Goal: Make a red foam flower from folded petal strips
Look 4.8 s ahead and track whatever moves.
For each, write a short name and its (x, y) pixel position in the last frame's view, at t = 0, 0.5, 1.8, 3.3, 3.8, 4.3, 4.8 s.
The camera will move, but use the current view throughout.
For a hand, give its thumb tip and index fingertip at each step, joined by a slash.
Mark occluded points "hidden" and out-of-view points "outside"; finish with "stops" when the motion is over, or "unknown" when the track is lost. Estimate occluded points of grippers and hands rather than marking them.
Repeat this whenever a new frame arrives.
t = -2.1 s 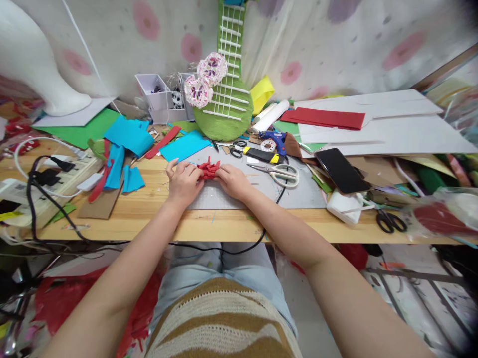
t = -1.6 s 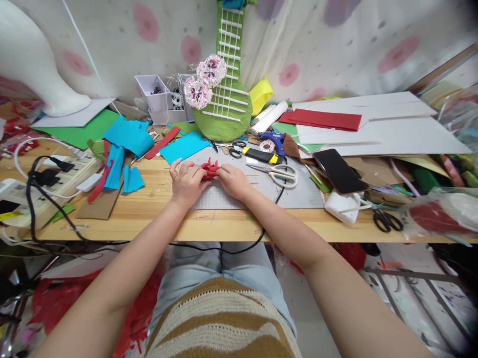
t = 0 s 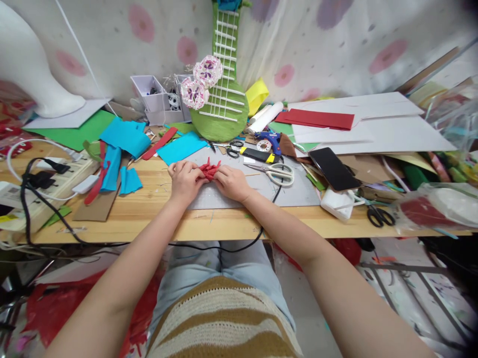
thin wooden skewer: hidden hidden (222, 169) (231, 178) (230, 180) (230, 177) (229, 174)
left hand: (208, 177)/(203, 177) (209, 178)/(205, 182) (194, 168)/(178, 166) (207, 186)/(204, 170) (205, 184)/(207, 177) (204, 181)/(203, 179) (204, 180)/(204, 176)
right hand: (212, 178)/(212, 180) (213, 179)/(213, 180) (232, 171)/(231, 172) (217, 178)/(212, 179) (213, 179)/(210, 179) (208, 184)/(209, 181) (207, 179)/(208, 180)

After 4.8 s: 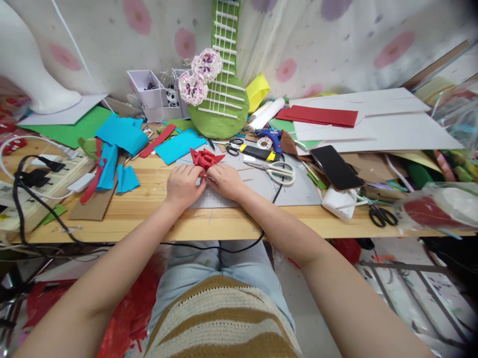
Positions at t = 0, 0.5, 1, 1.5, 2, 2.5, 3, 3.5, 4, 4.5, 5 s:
thin wooden skewer: (229, 173) (228, 170) (228, 171) (228, 173) (226, 171) (221, 162) (219, 157) (221, 155) (221, 161) (228, 172) (227, 180)

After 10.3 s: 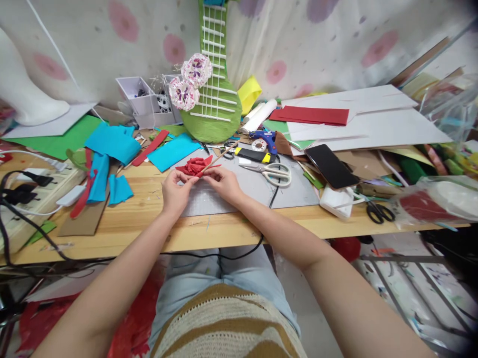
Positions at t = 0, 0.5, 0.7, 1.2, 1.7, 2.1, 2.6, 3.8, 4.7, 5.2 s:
red foam flower: (196, 167) (196, 168) (197, 168) (198, 170) (197, 172) (198, 172) (199, 171) (201, 174) stops
thin wooden skewer: (214, 162) (214, 163) (216, 165) (219, 173) (221, 179) (224, 178) (224, 178) (227, 176) stops
left hand: (196, 178)/(185, 180) (196, 178)/(185, 183) (199, 180)/(188, 184) (200, 184)/(190, 188) (200, 186)/(194, 190) (200, 185)/(193, 184) unknown
right hand: (203, 177)/(201, 175) (202, 179)/(201, 180) (204, 178)/(203, 179) (211, 182)/(209, 184) (205, 185)/(205, 183) (205, 183)/(201, 181) (206, 182)/(205, 184) stops

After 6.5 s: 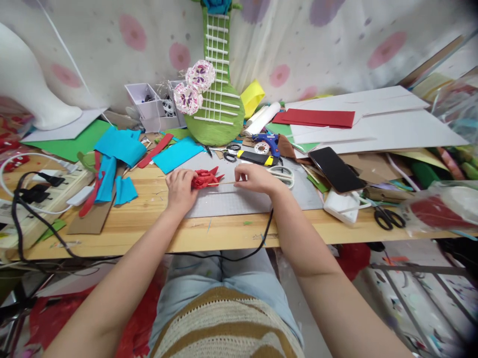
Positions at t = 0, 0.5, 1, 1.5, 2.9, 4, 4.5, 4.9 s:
red foam flower: (205, 179) (202, 180) (202, 179) (201, 179) (201, 170) (201, 164) (195, 164) (197, 161)
thin wooden skewer: (223, 183) (226, 168) (208, 167) (209, 172) (223, 160) (222, 163) (213, 163) (210, 171)
left hand: (198, 184)/(198, 178) (201, 190)/(199, 175) (203, 190)/(202, 187) (201, 185)/(200, 184) (214, 176)/(191, 156) (204, 178)/(198, 169) (188, 176)/(185, 165) (203, 174)/(201, 170)
right hand: (238, 183)/(239, 182) (232, 173)/(232, 172) (212, 182)/(213, 178) (211, 181)/(214, 180) (222, 171)/(219, 168) (221, 166)/(222, 170) (221, 168)/(217, 167) (214, 171)/(212, 173)

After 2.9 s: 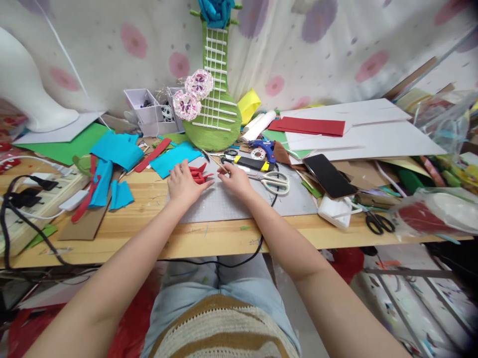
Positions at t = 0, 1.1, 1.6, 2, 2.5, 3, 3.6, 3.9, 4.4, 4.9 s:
red foam flower: (198, 175) (198, 169) (192, 169) (194, 166) (196, 169) (198, 170) stops
thin wooden skewer: (220, 165) (219, 168) (211, 169) (207, 176) (214, 182) (219, 183) (223, 184) (222, 186) (223, 185) (222, 181)
left hand: (211, 182)/(188, 161) (201, 183)/(195, 174) (185, 181)/(182, 170) (200, 179)/(198, 175) (200, 183)/(197, 183) (203, 185)/(198, 187) stops
right hand: (219, 176)/(216, 173) (218, 171)/(218, 175) (218, 173)/(214, 172) (211, 176)/(209, 178) (207, 182)/(206, 182) (202, 185)/(208, 185) (204, 185)/(209, 187) (205, 188)/(204, 184) stops

